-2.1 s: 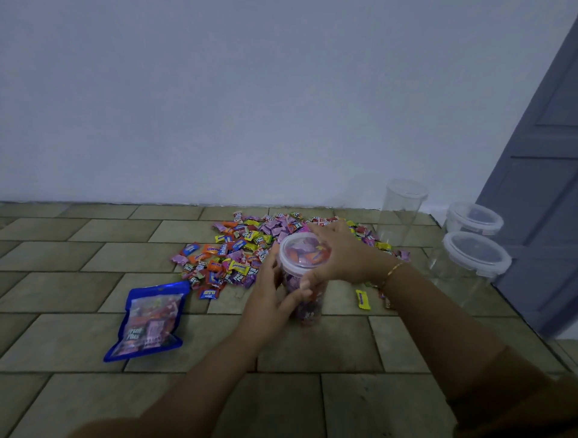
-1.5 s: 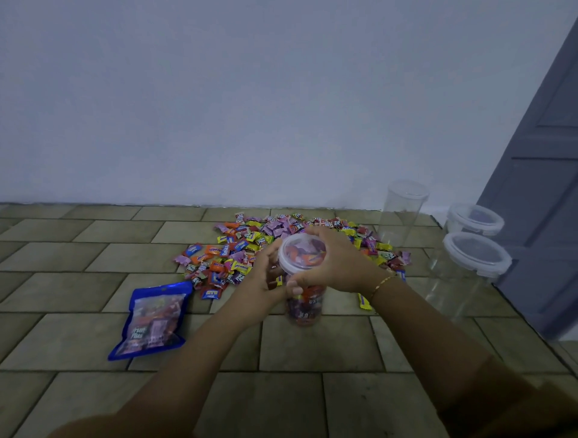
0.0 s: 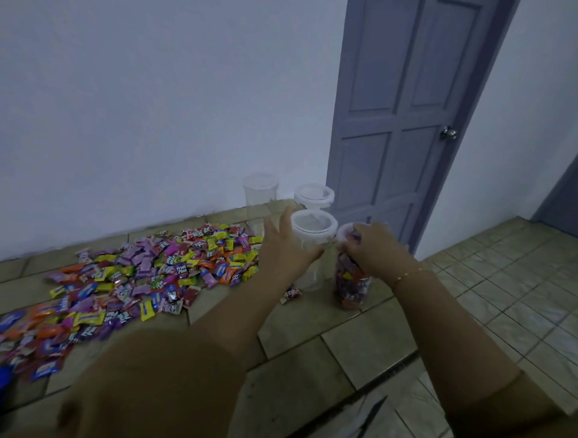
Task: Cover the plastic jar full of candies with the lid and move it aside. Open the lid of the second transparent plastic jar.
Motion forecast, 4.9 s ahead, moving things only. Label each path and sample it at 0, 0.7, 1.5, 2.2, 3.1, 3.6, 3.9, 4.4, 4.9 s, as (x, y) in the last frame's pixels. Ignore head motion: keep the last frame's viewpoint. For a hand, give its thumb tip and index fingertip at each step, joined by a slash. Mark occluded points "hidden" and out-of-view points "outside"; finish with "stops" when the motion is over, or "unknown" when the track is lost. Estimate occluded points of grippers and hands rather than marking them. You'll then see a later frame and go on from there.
tall transparent plastic jar: (312, 253) (258, 255) (146, 332) (143, 340) (130, 342) (135, 339) (137, 342) (133, 341) (138, 323)
round clear clip lid: (313, 223) (250, 223) (122, 303) (123, 307) (102, 309) (113, 306) (116, 308) (109, 309) (120, 286)
left hand: (323, 249)/(290, 207) (254, 242)/(241, 229) (107, 297)/(76, 303) (102, 285)/(118, 302) (78, 298)/(85, 296) (97, 312)/(101, 307) (102, 324)/(111, 309) (96, 329)/(104, 311) (108, 300)/(103, 297)
right hand: (339, 240)/(347, 240) (265, 224)/(268, 226) (142, 280)/(153, 270) (128, 267)/(164, 299) (134, 267)/(149, 312) (138, 275)/(153, 310) (136, 268)/(154, 299) (105, 280)/(135, 297) (128, 253)/(119, 263)

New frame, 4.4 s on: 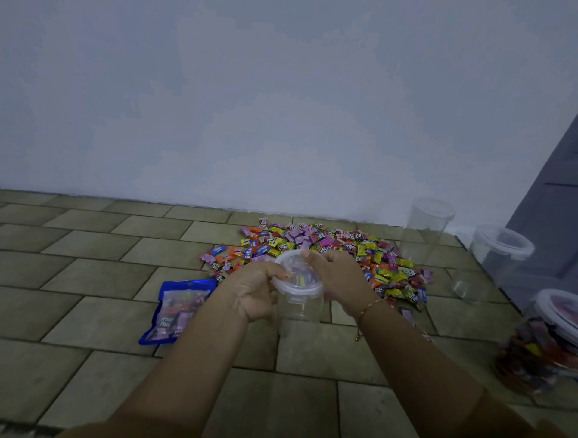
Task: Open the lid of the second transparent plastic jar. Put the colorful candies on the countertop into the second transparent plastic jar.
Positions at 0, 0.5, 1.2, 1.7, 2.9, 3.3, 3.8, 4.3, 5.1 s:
tall transparent plastic jar: (299, 303) (304, 291) (317, 284) stops
round clear clip lid: (299, 272) (308, 257) (323, 323) (342, 350) (348, 356) stops
handful of purple and yellow candies: hidden hidden hidden hidden hidden hidden hidden (267, 281) (256, 258)
handful of purple, blue and red candies: hidden hidden hidden hidden hidden hidden (370, 300) (381, 297) (383, 265)
left hand: (293, 283)/(296, 272) (302, 265)/(298, 261) (307, 335)/(303, 317) (306, 348)/(311, 334) (288, 287)/(292, 280) (301, 289)/(297, 272) (302, 290)/(297, 277) (291, 288)/(285, 283) (246, 228)/(258, 243)
right hand: (302, 248)/(316, 271) (321, 234)/(311, 240) (342, 330)/(340, 317) (368, 359)/(348, 342) (352, 303)/(359, 291) (360, 304)/(363, 297) (359, 305)/(358, 294) (373, 295)/(372, 287) (383, 245)/(382, 251)

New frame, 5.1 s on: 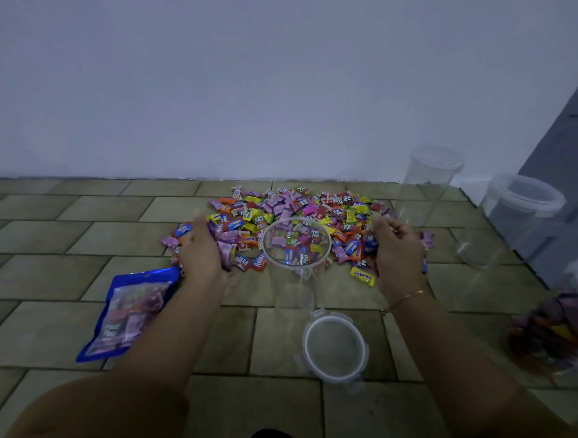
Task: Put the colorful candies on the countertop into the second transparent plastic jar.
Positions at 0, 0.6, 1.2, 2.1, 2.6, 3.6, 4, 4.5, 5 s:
handful of purple and yellow candies: (217, 242) (258, 187) (272, 195) (298, 288) hidden hidden hidden hidden hidden
handful of purple, blue and red candies: (375, 238) (317, 206) (322, 199) (319, 199) (321, 207) (304, 229) hidden hidden hidden
handful of yellow and purple candies: hidden hidden hidden hidden hidden hidden hidden (390, 262) (380, 269)
left hand: (198, 205)/(220, 222) (242, 156)/(259, 186) (255, 169)/(274, 182) (247, 174)/(268, 186) (321, 297)/(277, 239) (315, 307)/(289, 260) (320, 306)/(290, 255) (319, 306)/(287, 257) (318, 305)/(287, 261)
right hand: (373, 212)/(373, 219) (329, 166)/(326, 174) (328, 174)/(323, 182) (324, 173)/(321, 182) (309, 187)/(310, 194) (293, 218)/(288, 204) (300, 220)/(284, 194) (340, 265)/(372, 234) (361, 270)/(371, 261)

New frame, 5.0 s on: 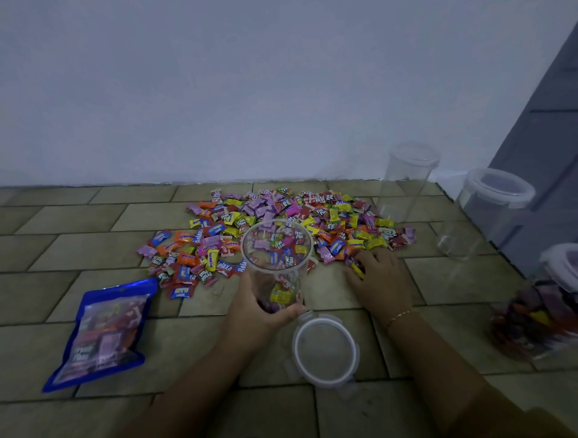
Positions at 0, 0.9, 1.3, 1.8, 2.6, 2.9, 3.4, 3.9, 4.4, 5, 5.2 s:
handful of yellow and purple candies: (366, 266) (319, 182) (312, 196) (306, 204) hidden hidden hidden hidden hidden hidden hidden
handful of red and pink candies: hidden hidden hidden hidden hidden hidden (332, 256) (339, 264) (338, 218) (305, 210) (304, 208)
left hand: (307, 309)/(272, 265) (308, 311)/(274, 260) (308, 311)/(274, 261) (306, 310)/(271, 262) (308, 310)/(272, 262) (305, 310)/(271, 262) (298, 301)/(265, 263) (300, 302)/(265, 263) (303, 305)/(270, 264) stops
right hand: (347, 269)/(357, 259) (310, 176)/(308, 165) (304, 190)/(303, 179) (292, 205)/(288, 198) (296, 214)/(283, 207) (324, 231)/(325, 226) (294, 268)/(320, 231) (333, 267)/(327, 252) (326, 212)/(327, 200) (293, 191)/(296, 184) (291, 193)/(290, 188)

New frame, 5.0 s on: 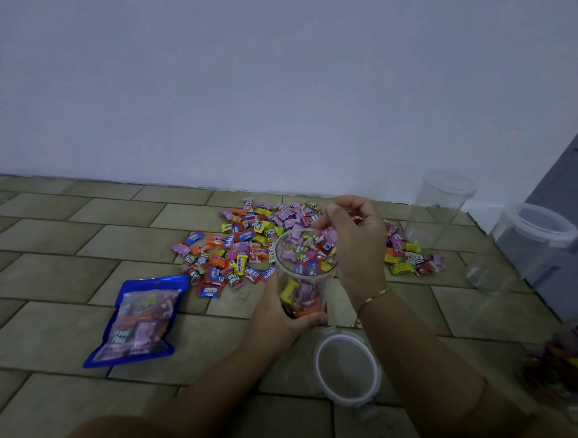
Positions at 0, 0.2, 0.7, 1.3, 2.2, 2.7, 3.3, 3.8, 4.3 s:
tall transparent plastic jar: (304, 274) (304, 273) (302, 273) (309, 268) (313, 254) stops
handful of red and pink candies: (341, 226) (342, 224) (318, 255) hidden hidden hidden hidden hidden hidden
handful of green, yellow and pink candies: hidden hidden hidden (415, 260) (401, 260) (399, 255) (346, 188) (334, 188) hidden
left hand: (330, 320)/(296, 272) (330, 320)/(297, 271) (331, 320)/(295, 273) (334, 309)/(290, 264) (334, 293)/(300, 256) stops
right hand: (331, 207)/(335, 200) (329, 208)/(329, 204) (314, 222)/(313, 216) (378, 243)/(390, 244) (388, 265)/(395, 260) (383, 255)/(387, 247) (346, 176)/(346, 172) (336, 186)/(335, 184) (341, 214)/(333, 200)

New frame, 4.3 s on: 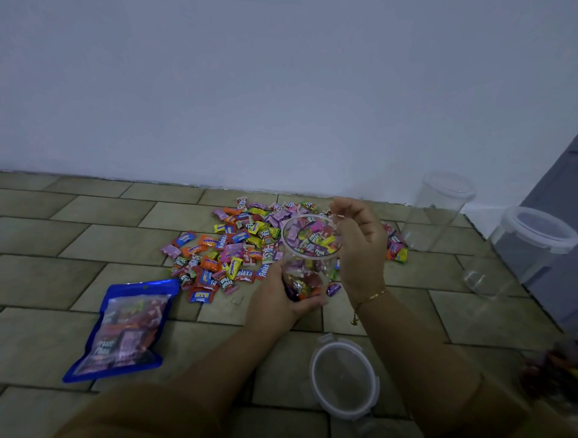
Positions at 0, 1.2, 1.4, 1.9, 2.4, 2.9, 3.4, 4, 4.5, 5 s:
handful of purple and orange candies: hidden (349, 266) (354, 268) (359, 266) (372, 247) (347, 208) (332, 227) hidden hidden hidden
right hand: (340, 219)/(332, 203) (328, 277)/(329, 258) (335, 276)/(344, 263) (347, 275)/(350, 269) (371, 228)/(375, 225) (349, 180)/(342, 181) (352, 179)/(328, 199) (353, 237)/(352, 244) (334, 274)/(347, 246) (335, 273)/(346, 264)

